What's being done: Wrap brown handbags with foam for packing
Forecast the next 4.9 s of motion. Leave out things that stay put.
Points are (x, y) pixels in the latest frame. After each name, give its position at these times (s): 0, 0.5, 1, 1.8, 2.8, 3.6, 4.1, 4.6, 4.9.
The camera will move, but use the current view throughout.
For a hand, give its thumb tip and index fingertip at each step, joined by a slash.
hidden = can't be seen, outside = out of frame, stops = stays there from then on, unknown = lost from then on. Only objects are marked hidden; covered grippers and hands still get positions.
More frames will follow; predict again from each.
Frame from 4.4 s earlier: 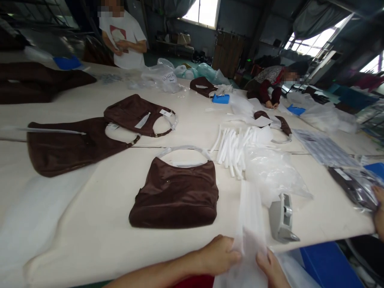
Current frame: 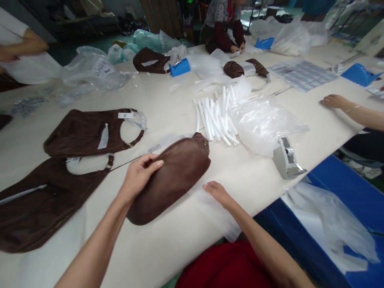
brown handbag: (171, 178) (189, 185) (189, 180) (191, 182) (196, 181) (189, 182) (199, 182) (201, 178) (191, 182)
long white foam wrap strip: (215, 210) (222, 222) (214, 226) (204, 232) stops
left hand: (167, 163)/(164, 161) (176, 215)/(167, 195) (206, 244)/(213, 239) (178, 208)/(184, 206) (168, 219)/(174, 221) (192, 203)/(190, 188) (196, 213)/(193, 194) (197, 208)/(192, 191) (191, 204)/(198, 192)
right hand: (203, 187)/(206, 187) (228, 190)/(222, 175) (216, 180)/(215, 177) (220, 181)/(216, 184) (232, 183)/(217, 191) (205, 207)/(197, 203) (218, 196)/(210, 188) (215, 191)/(209, 182) (214, 191)/(206, 180)

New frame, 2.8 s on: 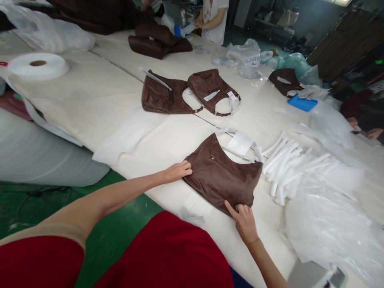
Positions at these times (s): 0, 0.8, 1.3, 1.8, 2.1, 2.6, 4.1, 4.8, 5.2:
brown handbag: (223, 176) (218, 171) (220, 179) (226, 179) (218, 172) (217, 170) (215, 172) (220, 169) (220, 169)
long white foam wrap strip: (196, 208) (196, 208) (196, 208) (196, 208) (196, 208) (196, 208) (242, 138) (221, 169) (224, 168)
left hand: (187, 170)/(187, 176) (205, 183)/(216, 175) (198, 190)/(210, 180) (203, 189)/(214, 177) (204, 182)/(216, 184) (204, 187)/(215, 182) (207, 186)/(218, 180) (210, 188)/(213, 183) (211, 178)/(216, 165)
right hand: (241, 214)/(226, 201) (208, 197)/(207, 188) (218, 204)/(222, 192) (222, 199)/(228, 189) (222, 198)/(227, 185) (222, 185)/(227, 172) (241, 137)/(241, 139) (231, 182)/(221, 171) (231, 183)/(219, 172)

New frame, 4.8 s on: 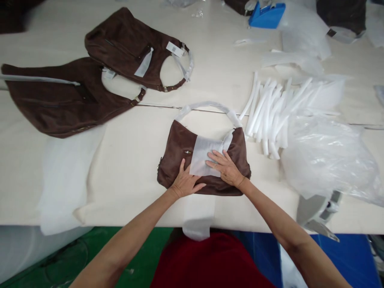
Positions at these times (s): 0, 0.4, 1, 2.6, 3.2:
white foam stick: hidden hidden hidden (256, 108) (282, 212)
left hand: (203, 186)/(204, 177) (198, 178)/(195, 165) (193, 170)/(199, 166) (195, 173)/(207, 169) (200, 194)/(209, 168)
right hand: (221, 170)/(205, 164) (221, 170)/(204, 165) (222, 172)/(215, 162) (252, 119)/(253, 119) (263, 220)/(262, 222)

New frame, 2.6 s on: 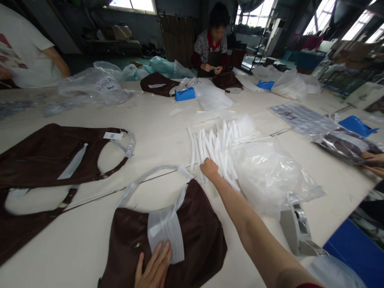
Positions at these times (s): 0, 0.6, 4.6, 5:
brown handbag: (165, 244) (166, 242) (162, 248) (159, 250)
white foam stick: (202, 154) (261, 247) (223, 204) (223, 204)
left hand: (161, 268)/(175, 251) outside/(177, 248) (177, 286)/(182, 252) (171, 277)/(181, 248)
right hand: (202, 165)/(204, 163) outside unknown

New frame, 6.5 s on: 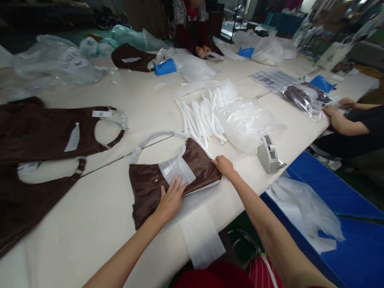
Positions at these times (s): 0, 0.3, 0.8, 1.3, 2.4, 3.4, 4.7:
brown handbag: (173, 181) (175, 182) (175, 181) (175, 181) (177, 183) (176, 184) (166, 188)
long white foam wrap strip: (176, 171) (176, 173) (178, 172) (179, 173) (198, 215) (185, 185) (175, 180)
white foam stick: (204, 148) (206, 152) (225, 199) (201, 194) hidden hidden hidden
left hand: (175, 195)/(186, 185) (176, 196)/(187, 184) (178, 195)/(188, 186) (179, 198)/(190, 186) (191, 208)/(193, 191) (181, 208)/(189, 202) (187, 187)/(183, 173)
right hand: (214, 161)/(216, 162) (219, 165)/(216, 162) (215, 213)/(220, 215) (167, 205)/(169, 203) (226, 232)/(206, 234) (187, 184)/(193, 187) (209, 168)/(207, 176)

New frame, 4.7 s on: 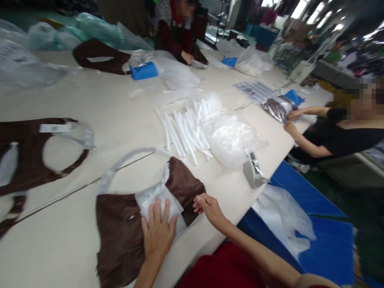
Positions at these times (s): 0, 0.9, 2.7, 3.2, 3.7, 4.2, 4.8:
brown handbag: (147, 222) (154, 207) (158, 217) (157, 219) (148, 217) (152, 214) (153, 213)
long white foam wrap strip: (159, 210) (165, 206) (167, 208) (166, 210) (161, 209) stops
left hand: (173, 216)/(168, 201) (177, 212)/(169, 197) (181, 217)/(173, 203) (178, 218)/(169, 206) (172, 215)/(165, 203) (173, 215)/(165, 202) (175, 213)/(166, 198)
right hand: (197, 196)/(195, 203) (262, 172)/(262, 175) unknown

